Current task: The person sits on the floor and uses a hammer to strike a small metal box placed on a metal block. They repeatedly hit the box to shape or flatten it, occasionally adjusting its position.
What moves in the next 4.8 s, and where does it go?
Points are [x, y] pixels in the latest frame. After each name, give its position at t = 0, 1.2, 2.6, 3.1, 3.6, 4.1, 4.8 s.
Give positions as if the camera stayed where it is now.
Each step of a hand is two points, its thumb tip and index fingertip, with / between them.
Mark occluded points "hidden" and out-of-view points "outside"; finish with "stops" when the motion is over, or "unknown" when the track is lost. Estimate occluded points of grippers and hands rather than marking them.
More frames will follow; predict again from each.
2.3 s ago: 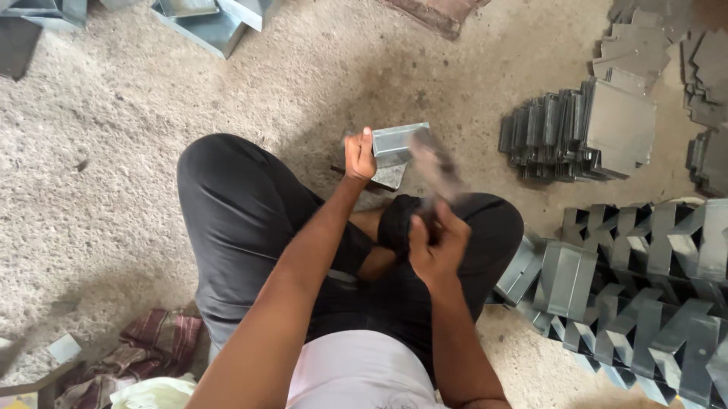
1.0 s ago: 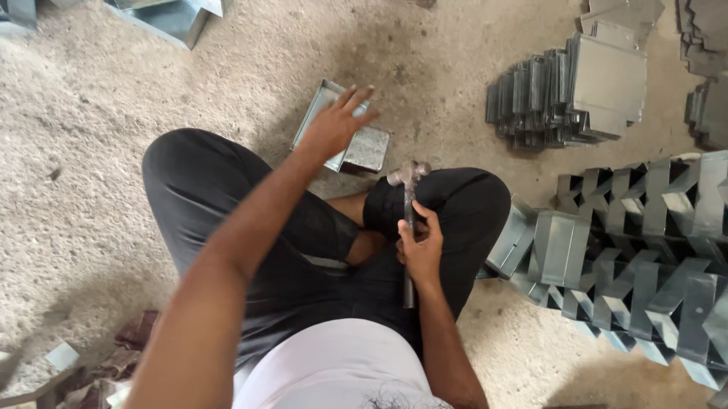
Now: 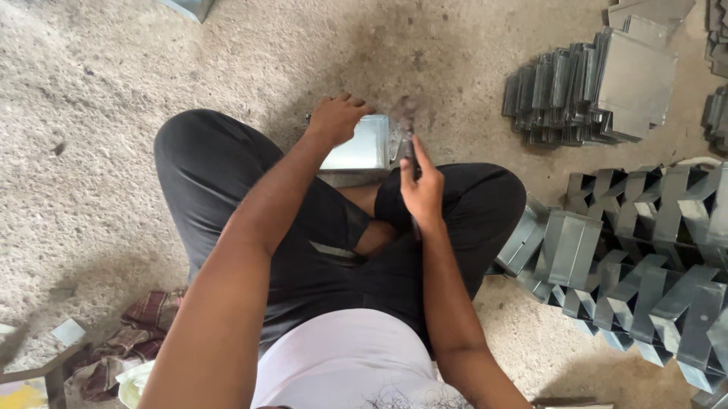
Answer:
ball-peen hammer: [411, 157] [415, 168] [378, 123] [404, 122] [397, 133] [414, 148] [448, 136]
small sheet-metal box: [355, 144] [361, 119] [389, 104] [392, 107] [395, 114] [389, 107] [357, 113]
left hand: [352, 124]/[372, 113] [378, 111]/[380, 100] [365, 124]/[360, 99] [365, 119]/[352, 89] [366, 122]/[361, 101] [366, 122]/[360, 100] [370, 110]/[372, 102]
right hand: [404, 157]/[419, 132] [408, 171]/[417, 151] [380, 155]/[381, 113] [404, 154]/[416, 110] [395, 159]/[402, 121] [408, 179]/[426, 146] [438, 160]/[461, 129]

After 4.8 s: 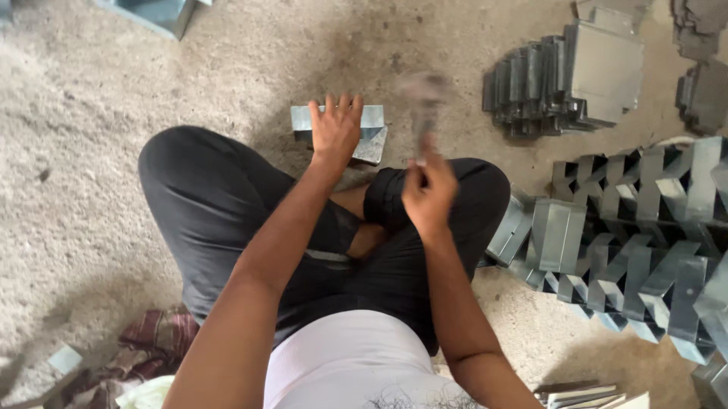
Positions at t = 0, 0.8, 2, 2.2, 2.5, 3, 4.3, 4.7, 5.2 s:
ball-peen hammer: [424, 134] [395, 160] [415, 151] [402, 195] [393, 202] [372, 172] [393, 166] [409, 153] [412, 146]
small sheet-metal box: [338, 119] [337, 126] [332, 126] [331, 124] [369, 113] [368, 105] [340, 130] [349, 145] [347, 143]
left hand: [351, 115]/[352, 107] [350, 117]/[352, 107] [362, 102]/[348, 115] [353, 97]/[341, 110] [335, 120]/[333, 111] [339, 119]/[336, 111] [372, 140]/[362, 111] [372, 160]/[363, 104] [374, 161]/[360, 105]
right hand: [417, 158]/[435, 126] [389, 174]/[401, 144] [405, 177]/[419, 150] [394, 208]/[408, 180] [390, 223]/[402, 191] [375, 199]/[374, 163] [388, 189]/[399, 162] [407, 178]/[417, 149] [411, 175]/[418, 145]

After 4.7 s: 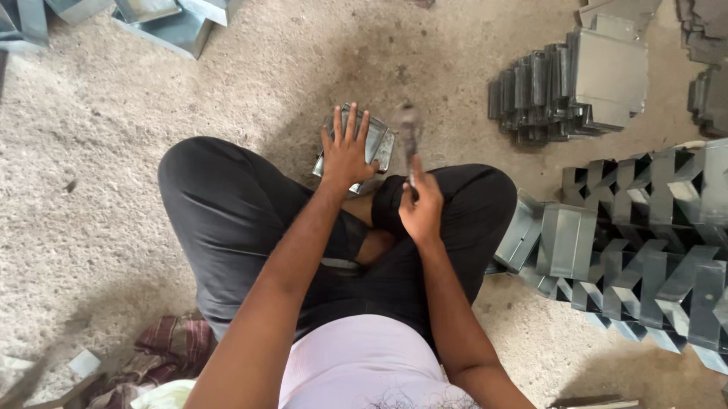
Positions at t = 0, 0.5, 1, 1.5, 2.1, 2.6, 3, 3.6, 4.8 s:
ball-peen hammer: [411, 157] [413, 149] [408, 159] [401, 173] [383, 156] [403, 167] [401, 165] [410, 171] [390, 182]
small sheet-metal box: [353, 150] [351, 148] [352, 149] [351, 146] [343, 136] [341, 141] [337, 141] outside hidden
small sheet-metal box: [566, 241] [566, 241] [566, 241] [566, 241] [566, 241] [566, 241] [566, 241] [566, 241] [558, 229]
left hand: [376, 164]/[365, 110] [378, 165]/[363, 111] [376, 168]/[365, 111] [334, 134]/[323, 99] [318, 133]/[318, 99] [318, 136]/[316, 116] [321, 124]/[312, 122] [200, 5]/outside [336, 127]/[334, 117]
right hand: [409, 181]/[418, 152] [413, 178]/[419, 149] [409, 184]/[415, 153] [397, 191]/[408, 161] [385, 182]/[389, 148] [398, 182]/[408, 158] [398, 184]/[409, 161] [401, 184]/[411, 160] [547, 226]/[552, 220]

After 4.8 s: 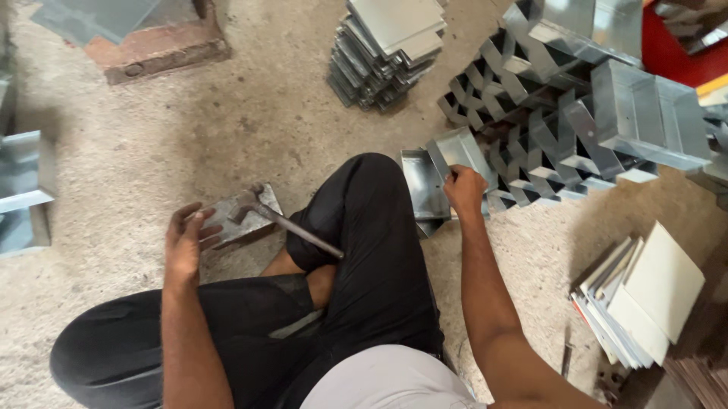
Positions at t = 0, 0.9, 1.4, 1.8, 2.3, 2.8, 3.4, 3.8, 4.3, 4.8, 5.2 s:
ball-peen hammer: [287, 223] [285, 206] [283, 192] [259, 199] [293, 185] [261, 221] [257, 226] [265, 202] [255, 198] [273, 188] [295, 207]
small sheet-metal box: [460, 162] [237, 220] [248, 225] [254, 216] [212, 162] [251, 172] [256, 179] [217, 195] [221, 208] [226, 209] [216, 213]
left hand: [197, 214]/[196, 204] [205, 208]/[203, 197] [214, 213]/[219, 185] [217, 208]/[226, 182] [201, 205]/[171, 186] [230, 208]/[208, 191] [230, 207]/[213, 197] [217, 204]/[206, 190] [217, 197]/[215, 191] [218, 196]/[216, 193] [209, 204]/[202, 193]
right hand: [447, 168]/[449, 159] [266, 209]/[267, 179] [272, 204]/[270, 170] [255, 206]/[243, 179] [282, 198]/[286, 168] [257, 241]/[243, 209] [250, 242]/[234, 214] [263, 227]/[258, 190] [256, 197]/[239, 163] [270, 200]/[258, 169] [288, 208]/[284, 182]

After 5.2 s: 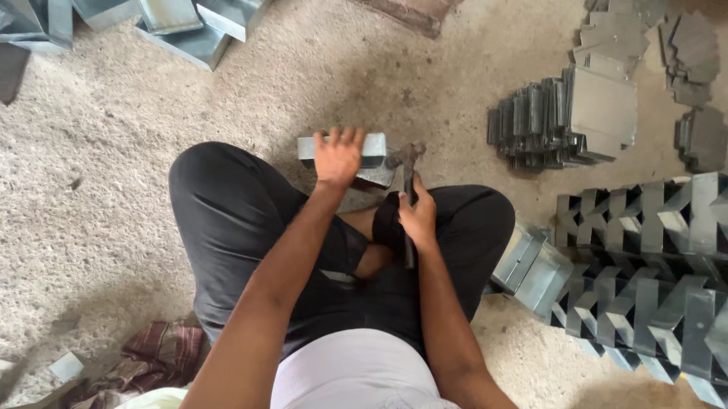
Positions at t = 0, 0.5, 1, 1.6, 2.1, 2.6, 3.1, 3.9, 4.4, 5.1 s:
ball-peen hammer: [408, 191] [424, 169] [372, 162] [376, 171] [437, 159] [406, 192] [466, 185] [465, 235] [410, 221] [425, 205]
small sheet-metal box: [341, 150] [379, 133] [383, 138] [385, 137] [360, 151] [348, 159] [355, 158] [378, 139] [382, 140] [351, 155]
left hand: [354, 140]/[357, 128] [356, 153]/[354, 140] [361, 154]/[356, 141] [359, 154]/[357, 139] [339, 149]/[327, 124] [375, 167]/[371, 152] [377, 134]/[366, 138] [341, 137]/[348, 145] [347, 137]/[351, 154] [367, 149]/[373, 136]
right hand: [406, 188]/[418, 166] [409, 186]/[440, 151] [370, 181]/[376, 144] [376, 186]/[378, 149] [425, 177]/[444, 151] [400, 193]/[415, 172] [446, 199]/[476, 172] [446, 256]/[485, 226] [401, 237]/[414, 208] [412, 202]/[430, 182]

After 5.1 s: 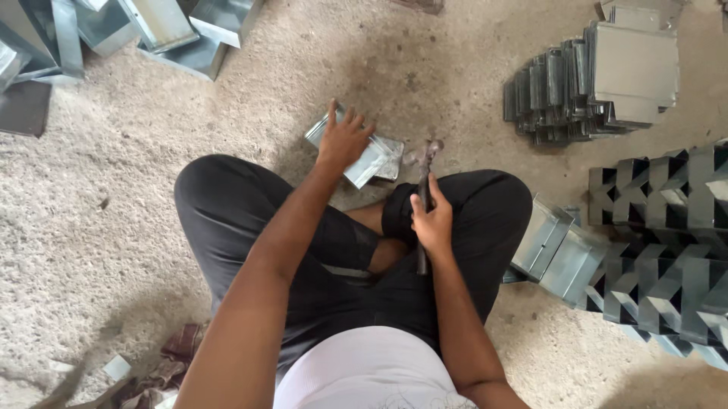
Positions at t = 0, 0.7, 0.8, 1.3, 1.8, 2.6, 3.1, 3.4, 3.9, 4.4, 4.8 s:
ball-peen hammer: [424, 193] [409, 181] [412, 185] [514, 171] [468, 136] [393, 196] [351, 162] [373, 151] [363, 161] [456, 134] [431, 135]
small sheet-metal box: [347, 145] [350, 159] [348, 150] [350, 144] [349, 139] [380, 118] [382, 115] [381, 123] [376, 122] [347, 134] [345, 132]
left hand: [364, 138]/[369, 123] [349, 138]/[361, 128] [355, 135]/[367, 120] [361, 135]/[364, 123] [361, 132]/[362, 127] [360, 134]/[349, 120] [359, 144]/[352, 129] [360, 148]/[353, 133] [351, 142]/[346, 129] [355, 125]/[357, 113] [351, 126]/[353, 117]
right hand: [409, 191]/[429, 168] [404, 185]/[415, 165] [403, 181]/[416, 160] [487, 183]/[537, 165] [453, 155]/[483, 128] [385, 217]/[403, 178] [348, 181]/[346, 144] [367, 183]/[377, 151] [361, 181]/[363, 150] [441, 170]/[470, 144] [425, 160]/[434, 138]

